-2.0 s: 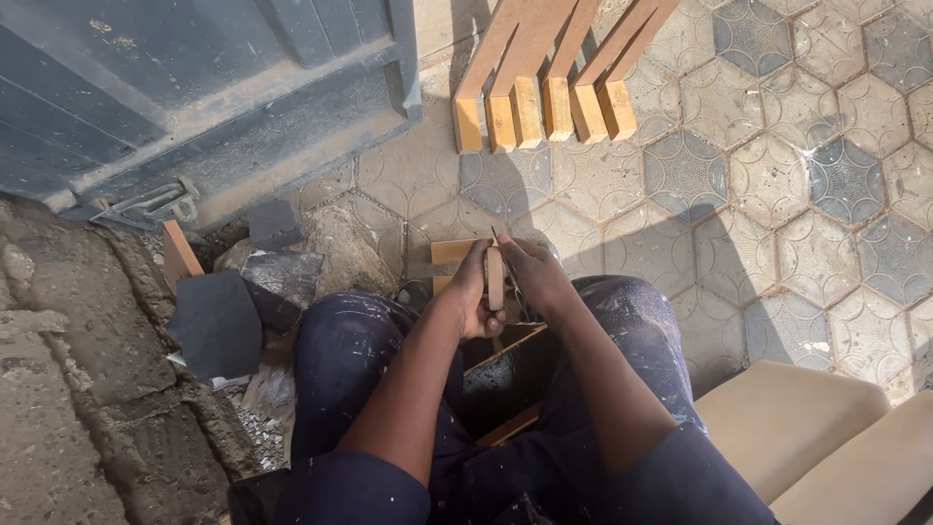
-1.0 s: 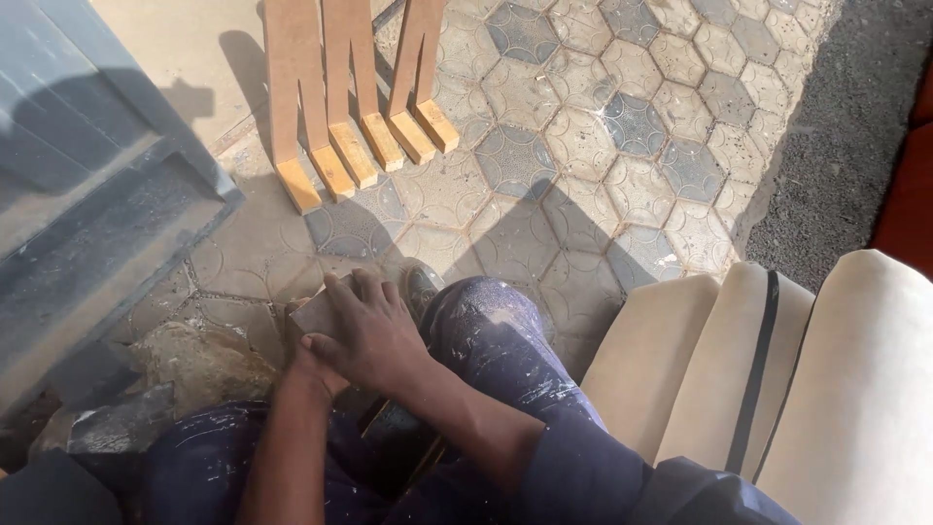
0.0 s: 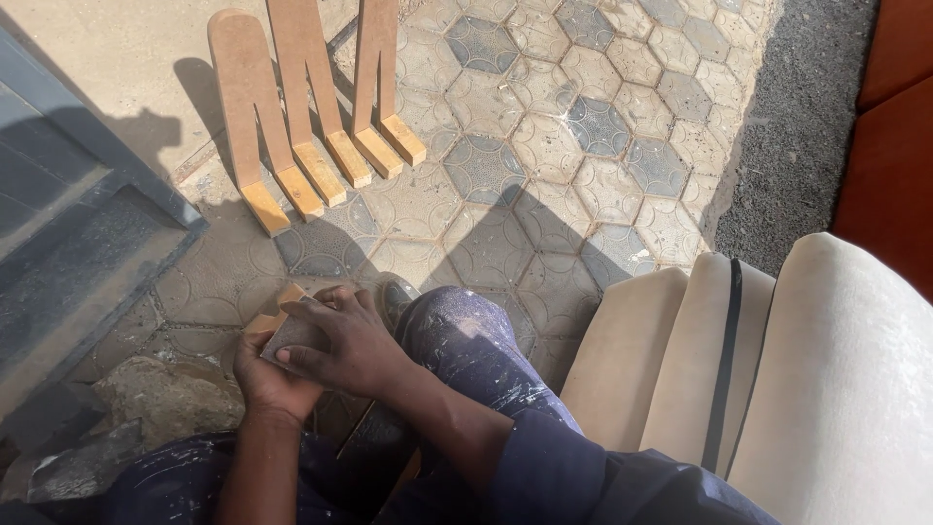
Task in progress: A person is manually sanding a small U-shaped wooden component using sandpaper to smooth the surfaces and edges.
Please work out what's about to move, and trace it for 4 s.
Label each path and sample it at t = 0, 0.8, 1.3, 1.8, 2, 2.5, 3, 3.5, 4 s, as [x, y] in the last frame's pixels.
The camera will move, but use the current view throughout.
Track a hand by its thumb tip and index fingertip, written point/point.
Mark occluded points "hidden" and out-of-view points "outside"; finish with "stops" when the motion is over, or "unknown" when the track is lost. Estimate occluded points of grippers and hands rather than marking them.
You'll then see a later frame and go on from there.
forked wooden piece with block feet: [273, 319] [285, 310] [288, 307] [291, 305] [291, 312] [285, 314] [289, 315] [296, 307] [299, 317]
grey sandpaper piece: [293, 341] [318, 314] [317, 315] [324, 315] [354, 296] [314, 300] [317, 296] [320, 289] [325, 295]
left hand: [265, 330]/[298, 306] [270, 312]/[297, 312] [272, 307]/[295, 316] [269, 314]/[297, 308] [261, 313]/[302, 303] [257, 310]/[284, 317] [256, 309]/[251, 307] [304, 298]/[286, 296] [269, 303]/[298, 292]
right hand: [286, 364]/[290, 313] [302, 330]/[332, 261] [307, 324]/[326, 278] [311, 320]/[335, 285] [355, 280]/[372, 273] [322, 318]/[297, 283] [326, 315]/[305, 274] [332, 310]/[314, 275] [342, 315]/[324, 280]

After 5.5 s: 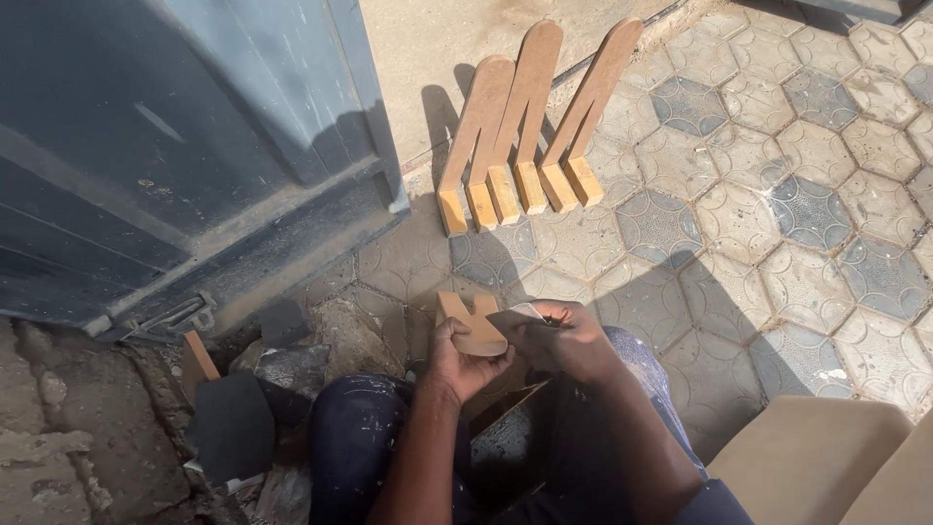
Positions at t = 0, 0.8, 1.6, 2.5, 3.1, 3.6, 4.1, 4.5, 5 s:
forked wooden piece with block feet: [477, 328] [469, 324] [473, 322] [446, 319] [448, 316] [451, 315] [447, 313] [473, 313] [452, 310]
grey sandpaper piece: [518, 321] [498, 350] [540, 330] [463, 326] [480, 322] [474, 329] [470, 326] [517, 311] [475, 327]
left hand: [466, 327]/[485, 321] [462, 318]/[489, 319] [464, 324]/[483, 319] [469, 321]/[478, 318] [466, 321]/[475, 317] [464, 319]/[468, 313] [477, 317]/[485, 310] [469, 310]/[477, 306] [461, 318]/[470, 317]
right hand: [522, 333]/[513, 335] [480, 335]/[492, 294] [529, 302]/[553, 277] [453, 338]/[477, 288] [471, 328]/[494, 291] [463, 329]/[485, 301] [460, 336]/[482, 299] [510, 313]/[531, 299] [458, 340]/[474, 303]

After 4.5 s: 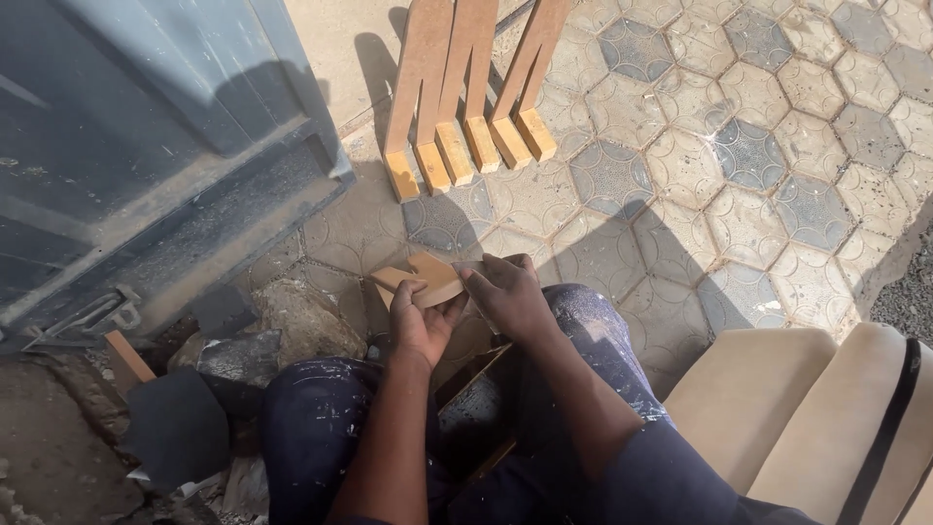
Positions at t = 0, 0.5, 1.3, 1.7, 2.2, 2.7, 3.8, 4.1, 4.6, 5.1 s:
forked wooden piece with block feet: [427, 280] [405, 279] [405, 277] [408, 276] [399, 276] [401, 270] [407, 275] [417, 272] [405, 275] [410, 275]
grey sandpaper piece: [471, 274] [424, 295] [432, 288] [437, 282] [422, 300] [441, 275] [439, 287] [474, 263] [439, 291] [445, 276]
left hand: [421, 278]/[431, 273] [415, 286]/[426, 285] [399, 276]/[411, 275] [402, 277]/[412, 273] [410, 267]/[423, 273] [414, 274]/[422, 276] [408, 272]/[420, 273] [406, 273]/[425, 275] [405, 277]/[419, 281] [408, 274]/[418, 278]
right hand: [463, 277]/[484, 260] [407, 310]/[423, 270] [415, 304]/[440, 264] [420, 302]/[442, 259] [404, 331]/[415, 275] [425, 302]/[437, 252] [419, 311]/[436, 264] [453, 265]/[473, 245] [413, 316]/[432, 267] [425, 293]/[442, 255]

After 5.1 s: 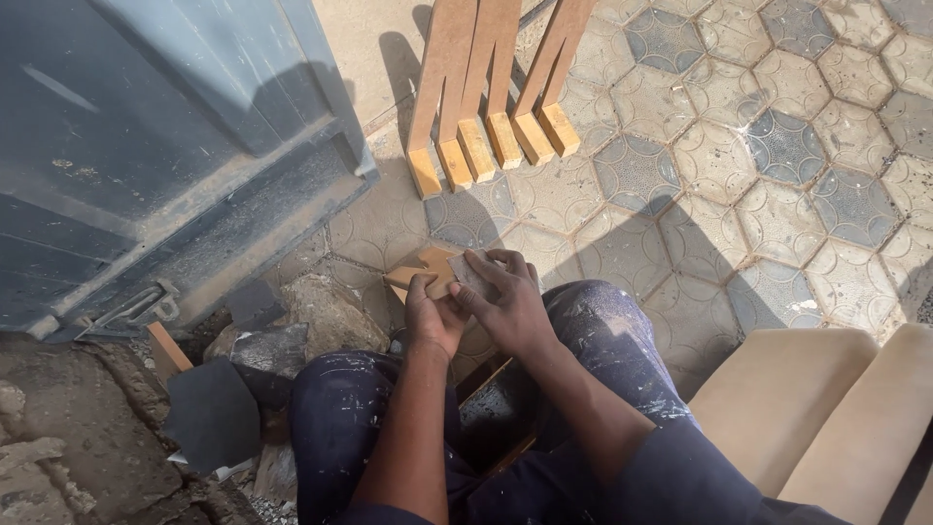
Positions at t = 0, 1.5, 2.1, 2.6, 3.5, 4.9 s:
forked wooden piece with block feet: [434, 271] [458, 276] [461, 274] [461, 272] [456, 284] [448, 282]
grey sandpaper piece: [471, 274] [490, 263] [504, 290] [506, 289] [503, 309] [509, 318]
left hand: [433, 271]/[442, 274] [440, 273]/[452, 267] [446, 271]/[451, 263] [444, 262]/[444, 262] [447, 286]/[442, 296] [431, 280]/[418, 275]
right hand: [450, 291]/[468, 253] [485, 261]/[487, 257] [503, 245]/[494, 261] [495, 254]/[488, 255] [488, 270]/[491, 282] [488, 266]/[488, 292]

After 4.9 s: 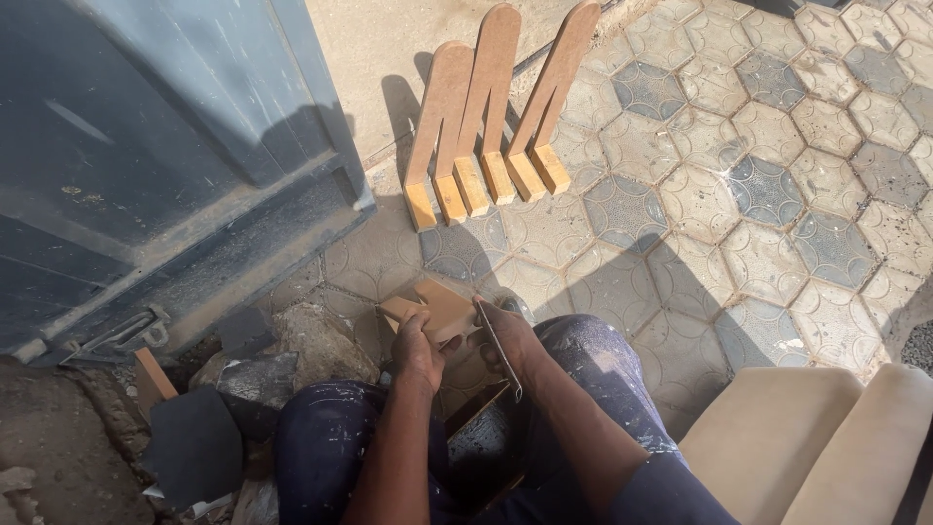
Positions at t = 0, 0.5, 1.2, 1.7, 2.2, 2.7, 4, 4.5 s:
forked wooden piece with block feet: [440, 311] [436, 306] [442, 303] [446, 303] [447, 303] [457, 301] [446, 467] [396, 514]
grey sandpaper piece: [499, 347] [493, 355] [485, 375] [488, 374] [495, 374] [501, 381] [661, 405] [668, 398]
left hand: [423, 308]/[411, 303] [429, 307]/[414, 306] [446, 310]/[429, 312] [450, 312]/[440, 313] [459, 313]/[445, 312] [468, 315]/[445, 316] [492, 420]/[457, 421] [526, 457]/[463, 442]
right hand: [479, 296]/[478, 321] [479, 289]/[476, 317] [456, 305]/[461, 326] [469, 312]/[470, 330] [469, 310]/[470, 331] [490, 310]/[490, 322] [687, 338]/[684, 330] [688, 375]/[713, 361]

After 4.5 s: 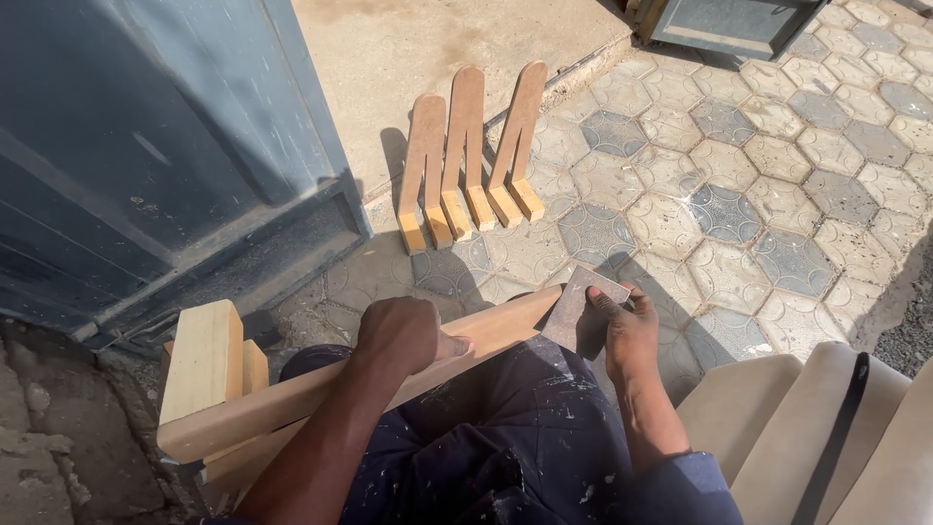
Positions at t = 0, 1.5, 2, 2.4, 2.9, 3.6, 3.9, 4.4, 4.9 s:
forked wooden piece with block feet: [372, 382] [366, 369] [362, 368] [362, 360] [367, 372] [360, 379] [360, 377] [376, 370] [375, 375]
grey sandpaper piece: [583, 311] [524, 312] [556, 287] [554, 286] [572, 285] [507, 301] [509, 304] [520, 296] [516, 307]
left hand: [465, 338]/[423, 339] [462, 335]/[442, 334] stops
right hand: [589, 284]/[617, 283] [533, 329]/[497, 292] [573, 307]/[549, 264] [569, 299]/[546, 263] [591, 298]/[567, 270] [504, 312]/[493, 295] [501, 317]/[495, 296] [510, 322]/[473, 284] [502, 329]/[466, 292]

